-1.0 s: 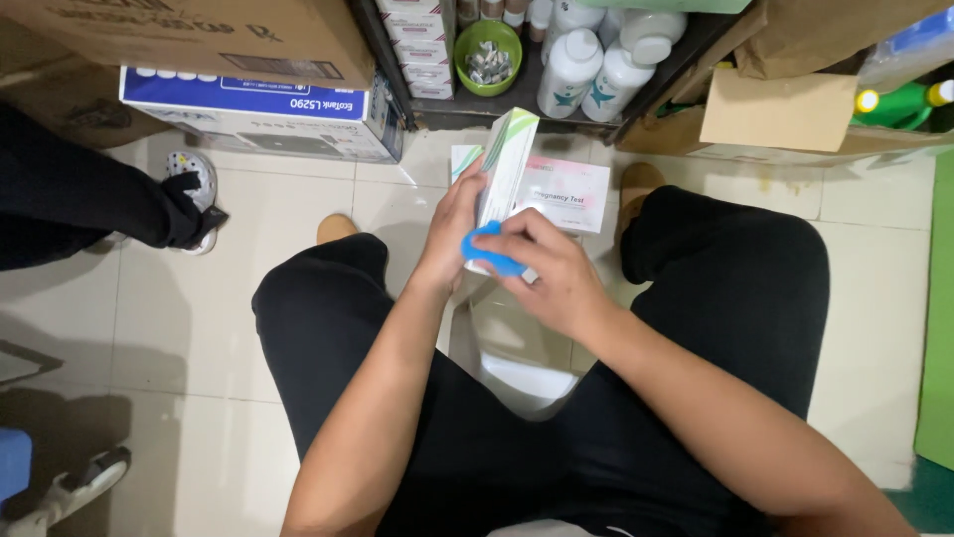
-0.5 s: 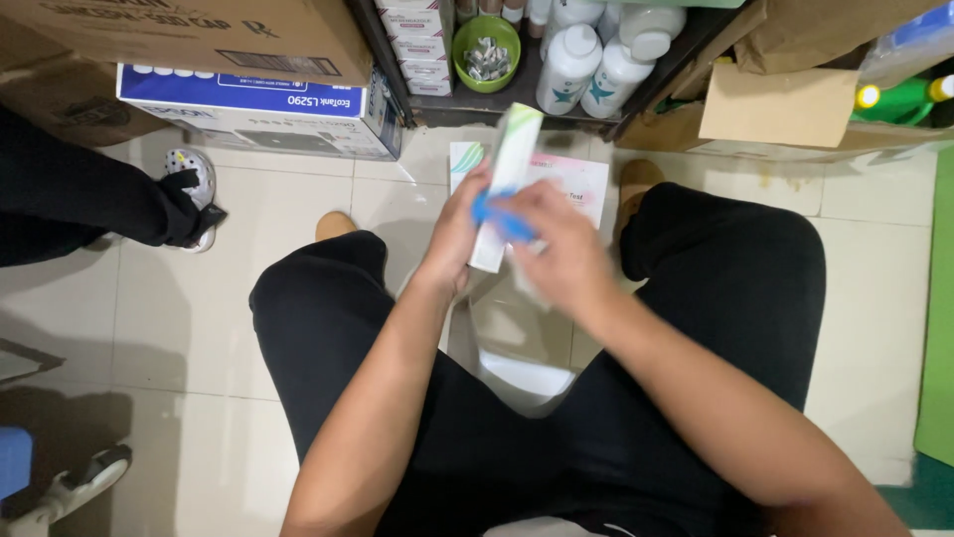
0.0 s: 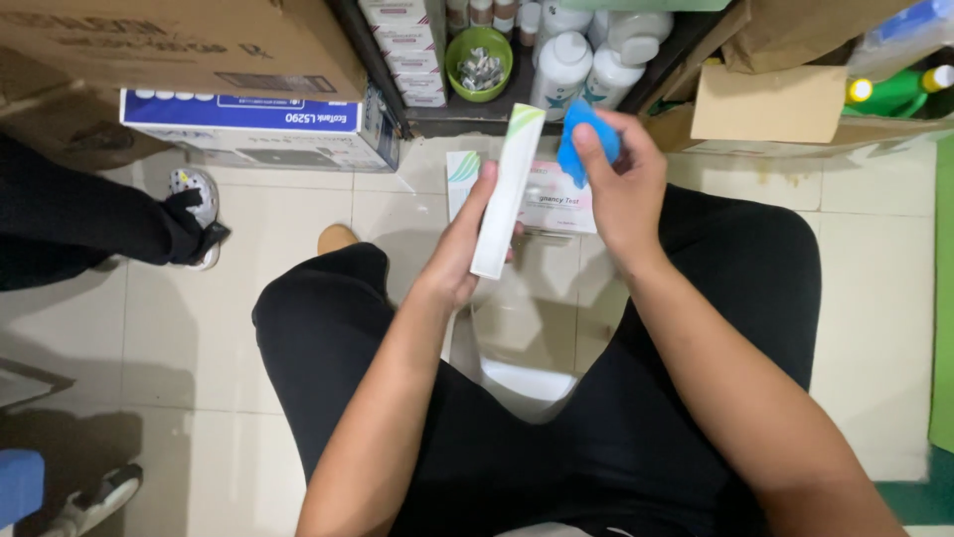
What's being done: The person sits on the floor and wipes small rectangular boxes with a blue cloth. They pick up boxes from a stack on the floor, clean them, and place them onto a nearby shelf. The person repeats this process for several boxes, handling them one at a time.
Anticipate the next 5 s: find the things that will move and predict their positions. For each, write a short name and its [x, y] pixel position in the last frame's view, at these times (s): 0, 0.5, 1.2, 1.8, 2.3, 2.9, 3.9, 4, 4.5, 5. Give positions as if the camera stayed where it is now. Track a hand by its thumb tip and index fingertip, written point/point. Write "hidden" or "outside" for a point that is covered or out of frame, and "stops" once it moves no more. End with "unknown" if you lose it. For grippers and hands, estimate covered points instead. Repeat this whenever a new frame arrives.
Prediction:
white box with green stripes: [507, 191] [489, 188] [501, 203] [503, 201] [486, 204] [476, 203] [481, 172] [491, 180] [483, 190] [484, 159]
blue cloth: [586, 142] [476, 257] [519, 205] [546, 168] [503, 220] [517, 224] [580, 155] [548, 190] [513, 212] [576, 173]
left hand: [492, 167]/[508, 175] [451, 167]/[489, 181] [470, 163]/[504, 188] [478, 171]/[503, 185] [464, 183]/[465, 150] [436, 174]/[445, 184] [501, 195]/[469, 151] [506, 199]/[493, 146] [496, 199]/[502, 153] [481, 179]/[442, 132]
right hand: [573, 134]/[580, 117] [482, 258]/[465, 243] [507, 210]/[502, 194] [530, 175]/[535, 155] [498, 228]/[488, 209] [497, 221]/[502, 199] [563, 142]/[571, 130] [533, 181]/[540, 158] [494, 205]/[503, 190] [581, 173]/[573, 153]

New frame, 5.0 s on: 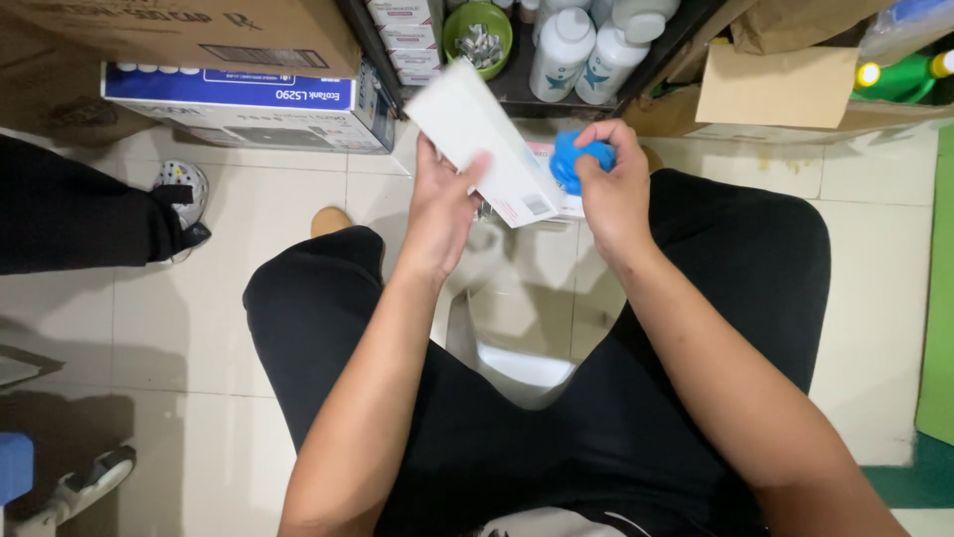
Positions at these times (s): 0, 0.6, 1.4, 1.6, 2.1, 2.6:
white box with green stripes: [483, 145] [422, 172] [531, 109] [544, 89] outside hidden
blue cloth: [577, 161] [516, 232] [582, 184] [597, 191] [725, 90] outside
left hand: [479, 166]/[439, 116] [361, 134]/[429, 127] [528, 172]/[499, 123] [543, 185]/[505, 111] [624, 59]/outside unknown
right hand: [582, 161]/[574, 140] [507, 224]/[478, 192] [542, 182]/[549, 136] [558, 180]/[557, 131] [646, 55]/outside unknown

